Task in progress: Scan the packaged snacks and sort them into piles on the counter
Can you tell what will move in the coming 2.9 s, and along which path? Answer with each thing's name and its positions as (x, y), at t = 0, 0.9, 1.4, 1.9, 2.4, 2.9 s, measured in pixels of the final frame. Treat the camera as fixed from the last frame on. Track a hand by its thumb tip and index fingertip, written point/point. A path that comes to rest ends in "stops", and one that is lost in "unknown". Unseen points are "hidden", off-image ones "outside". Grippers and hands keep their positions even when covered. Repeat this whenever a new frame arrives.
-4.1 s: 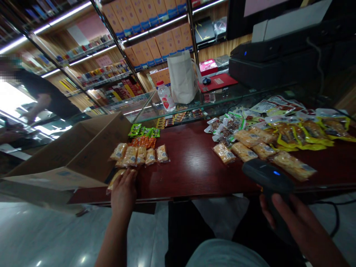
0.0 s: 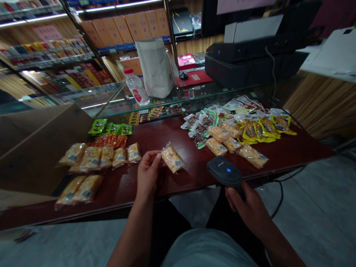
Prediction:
black handheld barcode scanner: (226, 174) (229, 172) (229, 170) (252, 159) (258, 160) (252, 154)
clear-wrapped golden pastry pack: (172, 158) (117, 182) (106, 181) stops
clear-wrapped golden pastry pack: (216, 147) (216, 147) (216, 147) (216, 147) (219, 147) (222, 161)
left hand: (163, 154)/(161, 154) (122, 193)/(127, 179) (107, 193)/(117, 179) (200, 149)/(197, 132) (220, 143)/(214, 116) (225, 180)/(219, 140)
right hand: (226, 186)/(227, 192) (229, 182)/(228, 188) (229, 182)/(228, 188) (249, 170)/(240, 174) (258, 168)/(246, 174) (232, 163)/(236, 162)

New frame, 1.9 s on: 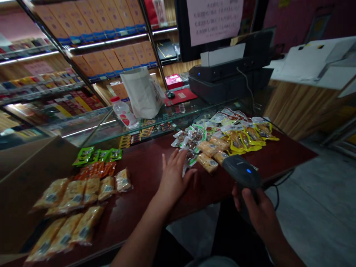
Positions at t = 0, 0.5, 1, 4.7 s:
clear-wrapped golden pastry pack: (207, 162) (211, 163) (215, 179) (50, 236)
left hand: (193, 169)/(188, 150) (212, 158)/(202, 133) (221, 201)/(208, 159) (54, 234)/(45, 225)
right hand: (242, 187)/(235, 192) (251, 184)/(241, 191) (225, 181)/(229, 177) unknown

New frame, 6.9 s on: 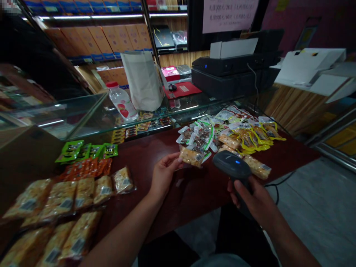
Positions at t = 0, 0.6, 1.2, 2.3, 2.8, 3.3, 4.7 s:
black handheld barcode scanner: (233, 168) (224, 177) (226, 177) hidden hidden hidden (263, 162)
clear-wrapped golden pastry pack: (192, 156) (192, 157) (191, 157) (59, 222) (56, 255) (55, 256) (56, 245)
clear-wrapped golden pastry pack: (228, 150) (228, 150) (228, 150) (228, 150) (228, 150) (228, 150) (224, 160)
left hand: (184, 159)/(181, 155) (183, 159)/(181, 154) (183, 159)/(181, 153) (37, 228)/(43, 220) (57, 237)/(55, 231) (59, 266)/(64, 243) (226, 173)/(217, 145)
right hand: (231, 180)/(229, 187) (225, 190)/(228, 197) (227, 191)/(231, 201) unknown

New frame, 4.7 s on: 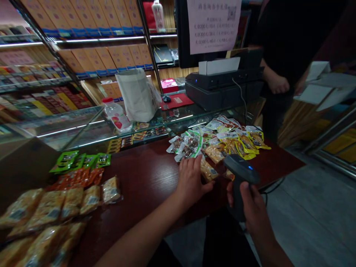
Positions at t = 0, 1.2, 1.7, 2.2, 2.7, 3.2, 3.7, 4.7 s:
black handheld barcode scanner: (243, 173) (214, 175) (209, 180) (209, 182) (210, 185) (209, 185) (209, 185) (274, 173)
clear-wrapped golden pastry pack: (207, 171) (180, 172) (175, 165) (175, 164) (173, 165) (114, 188) (93, 200) (92, 197)
clear-wrapped golden pastry pack: (229, 174) (229, 174) (229, 174) (229, 174) (229, 174) (229, 174) (229, 174) (242, 173)
left hand: (212, 184)/(203, 156) (170, 170)/(167, 170) (164, 166)/(161, 168) (163, 167)/(161, 168) (162, 166)/(159, 168) (98, 183)/(95, 184) (82, 193)/(82, 193) (226, 181)/(226, 171)
right hand: (241, 180)/(231, 186) (204, 188)/(207, 187) (204, 195)/(210, 200) (204, 197)/(213, 208) (205, 198)/(214, 211) unknown

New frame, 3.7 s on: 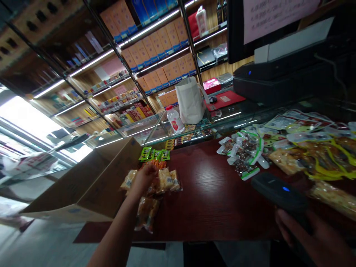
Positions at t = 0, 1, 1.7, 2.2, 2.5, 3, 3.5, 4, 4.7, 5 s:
black handheld barcode scanner: (280, 194) outside outside (298, 186) (291, 187) (267, 193) (271, 195) (279, 193) stops
clear-wrapped golden pastry pack: (335, 200) outside (347, 197) (257, 179) (224, 162) (223, 164) (222, 166) (171, 164) (152, 179) (155, 177)
left hand: (158, 172)/(158, 173) (310, 196)/(310, 182) (298, 188)/(278, 184) (239, 177)/(230, 174) (215, 164)/(209, 164) (214, 166)/(209, 165) (214, 166)/(210, 166) (165, 162)/(163, 160) (155, 170)/(154, 168) (162, 156)/(162, 156)
right hand: (278, 210)/(281, 230) outside outside/(341, 216) (294, 200)/(287, 204) (286, 201)/(286, 211) (264, 207)/(265, 205) (270, 210)/(272, 215) (277, 209)/(284, 224) stops

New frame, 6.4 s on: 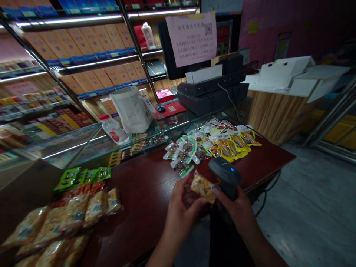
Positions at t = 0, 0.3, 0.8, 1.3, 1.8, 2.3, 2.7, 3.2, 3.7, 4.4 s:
black handheld barcode scanner: (225, 174) (221, 174) (214, 184) (209, 191) (217, 190) (214, 186) (215, 185) (214, 183) (219, 180) (212, 180)
clear-wrapped golden pastry pack: (204, 187) (200, 189) (170, 174) (173, 175) (125, 196) (29, 233) (46, 228) (44, 224) stops
green-edged clear snack packet: hidden hidden hidden hidden hidden hidden hidden (171, 169) (175, 159) (162, 170)
left hand: (204, 198)/(192, 174) (189, 189)/(187, 183) (161, 180)/(158, 178) (162, 181)/(159, 179) (110, 202)/(110, 198) (30, 215)/(27, 220) (41, 213)/(42, 213) (166, 166)/(169, 165) (180, 158)/(174, 160) (159, 168)/(155, 170)
right hand: (213, 188)/(218, 184) (210, 189)/(215, 186) (214, 200)/(216, 206) (209, 206)/(213, 215) (217, 206)/(222, 214) (213, 200)/(219, 212) (213, 199)/(216, 208) (214, 194)/(215, 204) (218, 189)/(218, 199) (211, 191)/(212, 201)

